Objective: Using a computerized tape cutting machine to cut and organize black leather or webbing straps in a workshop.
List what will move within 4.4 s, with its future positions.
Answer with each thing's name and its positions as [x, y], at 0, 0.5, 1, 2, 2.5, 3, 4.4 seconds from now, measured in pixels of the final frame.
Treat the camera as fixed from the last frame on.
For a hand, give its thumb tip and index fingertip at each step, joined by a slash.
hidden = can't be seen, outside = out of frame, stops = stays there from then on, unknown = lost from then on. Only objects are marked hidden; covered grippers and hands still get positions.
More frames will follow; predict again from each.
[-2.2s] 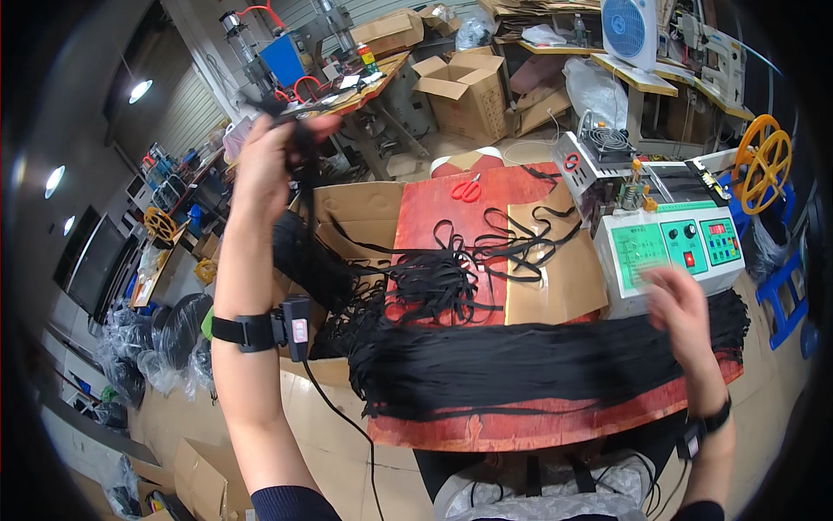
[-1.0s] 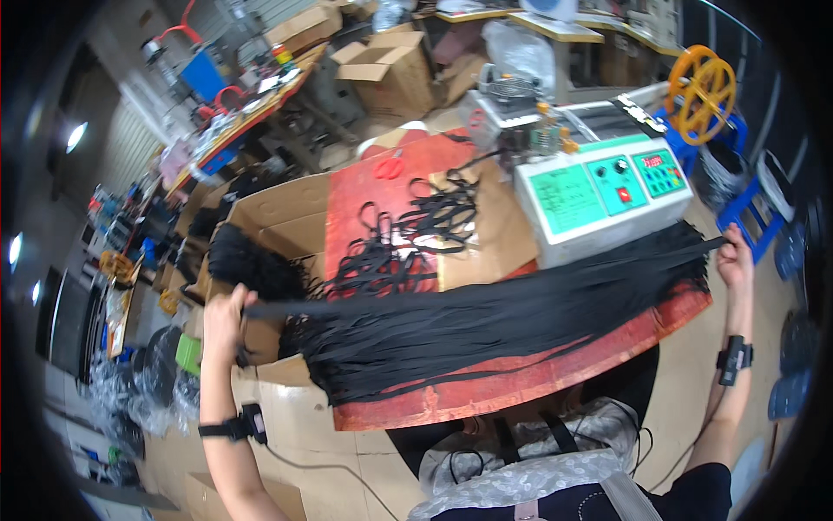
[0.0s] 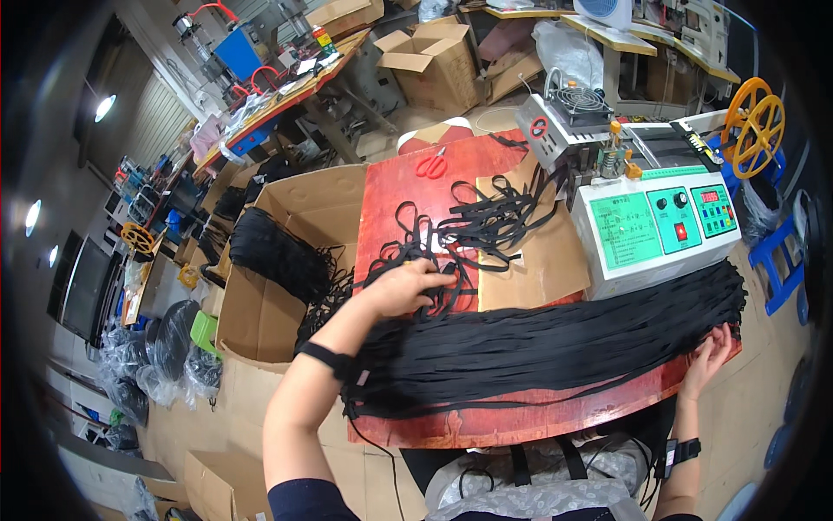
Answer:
bunch of black straps: [423, 284] [322, 306] hidden hidden hidden hidden hidden
bunch of black straps: [496, 219] [496, 219] [496, 219] [419, 261] [418, 251] [467, 233] hidden
left hand: [429, 304]/[450, 279] [300, 292]/[300, 281] [503, 218]/[476, 158] [419, 221]/[421, 217] [428, 194]/[431, 176] [432, 233]/[444, 187] [354, 313]/[355, 271]
right hand: [712, 338]/[726, 325] [701, 350]/[712, 336] [695, 349]/[703, 334] [690, 351]/[696, 336] [497, 298]/[489, 259] [676, 148]/[659, 165] [720, 324]/[726, 313]

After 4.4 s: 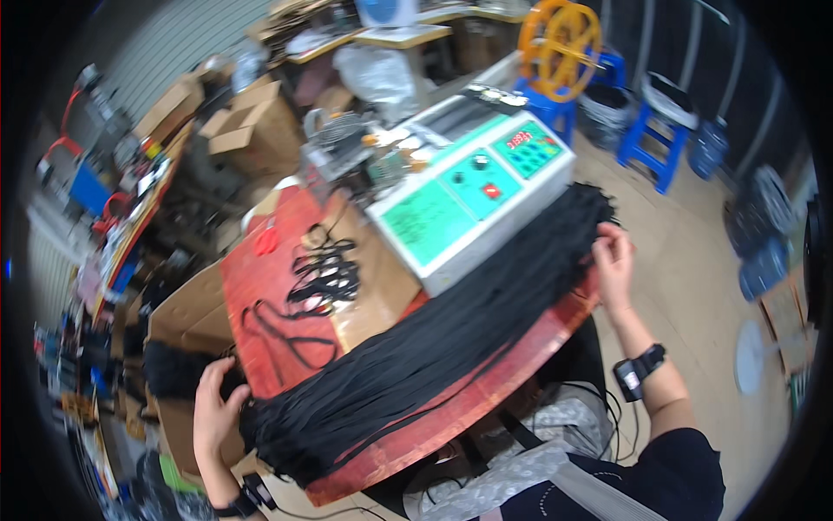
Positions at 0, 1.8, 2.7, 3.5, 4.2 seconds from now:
left hand: [248, 396]/[233, 362] [321, 413]/[319, 398] [312, 394]/[305, 379] [298, 318]/[279, 300] [371, 240]/[320, 210]
right hand: [597, 245]/[598, 231] [580, 287]/[582, 286] [588, 280]/[588, 281] [594, 280]/[593, 282] [599, 287]/[598, 288]

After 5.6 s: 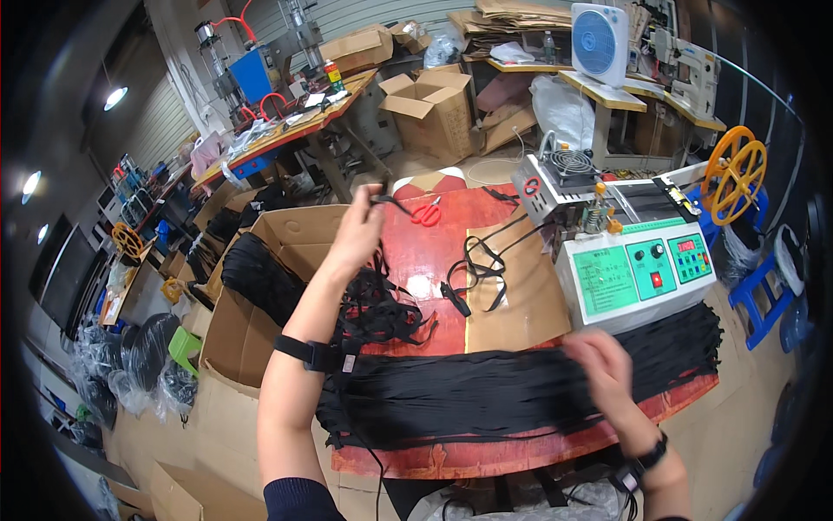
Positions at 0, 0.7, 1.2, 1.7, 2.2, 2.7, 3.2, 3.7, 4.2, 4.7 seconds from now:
bunch of black straps: [372, 293] [412, 307] [426, 298] [421, 301] [424, 299] [415, 284] [427, 288] [450, 228] [560, 367] hidden
left hand: [379, 204]/[381, 191] [452, 250]/[439, 180] [467, 231]/[439, 170] [435, 201]/[451, 184] [438, 201]/[461, 203] [434, 177]/[449, 174] [410, 134]/[403, 114] [295, 255]/[301, 241] [269, 343]/[269, 334] [313, 392]/[314, 369]
right hand: [579, 347]/[570, 343] [417, 256]/[419, 236] [459, 203]/[438, 207] [480, 203]/[454, 215] [459, 230]/[457, 227] [471, 199]/[458, 183] [425, 141]/[402, 140] [729, 138]/[716, 128] [762, 288]/[758, 291] [737, 304]/[744, 305]

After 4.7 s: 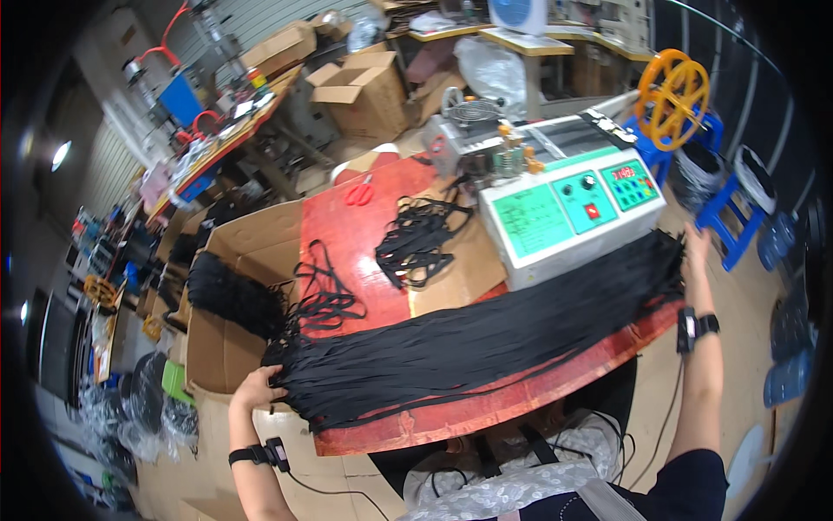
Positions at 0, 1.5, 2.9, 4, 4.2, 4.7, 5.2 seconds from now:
bunch of black straps: [419, 240] [419, 240] [328, 287] [286, 245] [254, 151] [417, 195] [496, 311]
left hand: [283, 391]/[279, 370] [405, 218]/[374, 178] [320, 265]/[327, 252] [300, 200]/[290, 176] [255, 210]/[257, 208] [220, 285]/[220, 275] [273, 367]/[268, 359]
right hand: [689, 221]/[698, 221] [645, 314]/[655, 298] [336, 284]/[348, 271] [203, 96]/[210, 127] outside [727, 91]/[720, 95] [699, 220]/[691, 222]

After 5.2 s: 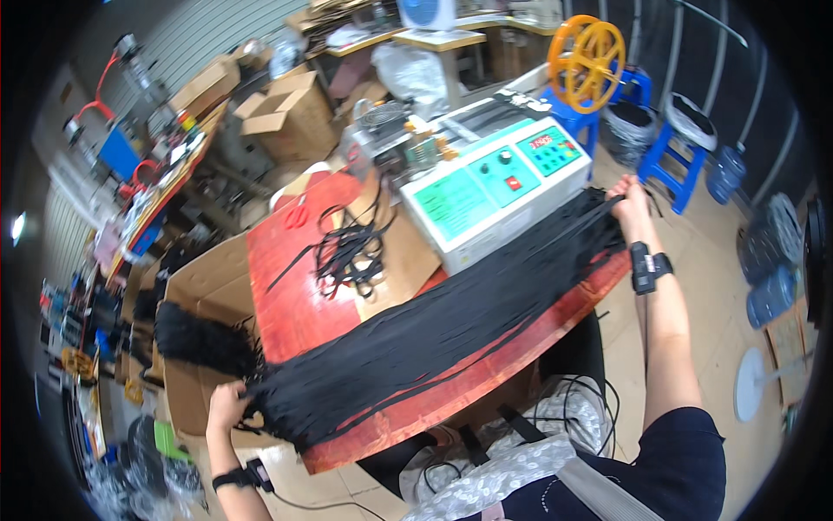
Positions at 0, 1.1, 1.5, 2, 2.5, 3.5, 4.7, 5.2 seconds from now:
bunch of black straps: [349, 253] [349, 253] [349, 253] [349, 253] [349, 253] [349, 253] [321, 311] [291, 328]
left hand: [249, 400]/[242, 394] [320, 373]/[309, 351] [380, 413]/[361, 377] [375, 402]/[348, 366] [316, 392]/[309, 372] [358, 218]/[320, 199] [329, 305]/[322, 293] [293, 302]/[287, 285]
right hand: [633, 174]/[624, 178] [553, 239]/[560, 215] [578, 252]/[591, 223] [593, 257]/[600, 236] [589, 265]/[591, 249] [591, 270]/[593, 255] [536, 272]/[529, 251] [301, 300]/[269, 266]

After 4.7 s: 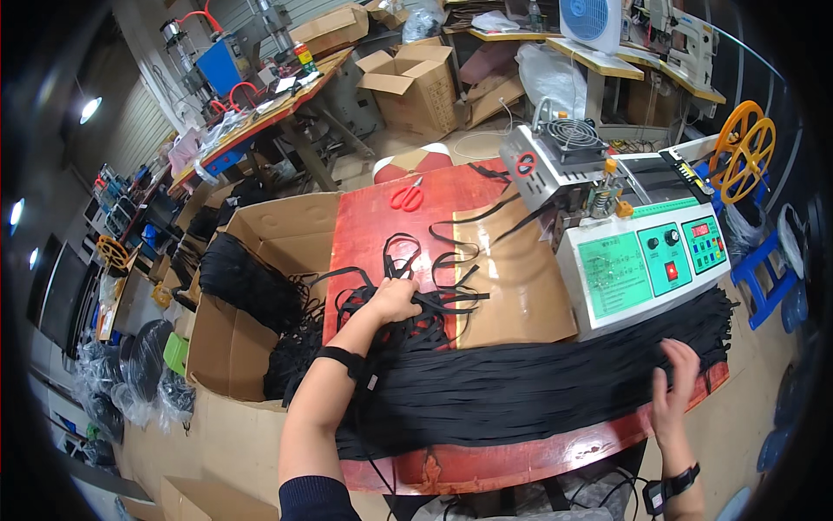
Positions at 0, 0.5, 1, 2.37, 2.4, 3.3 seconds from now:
bunch of black straps: [401, 310] [362, 327] [339, 277] [535, 324] [541, 335] [583, 349]
left hand: [415, 311]/[410, 293] [381, 303]/[380, 279] [313, 306]/[292, 252] [216, 337]/[218, 327] [215, 348]/[217, 339] [569, 472]/[579, 453]
right hand: [655, 373]/[660, 349] [391, 303]/[366, 251] [354, 183]/[364, 182] [796, 226]/[793, 198] [792, 242]/[790, 218] [732, 321]/[733, 317]

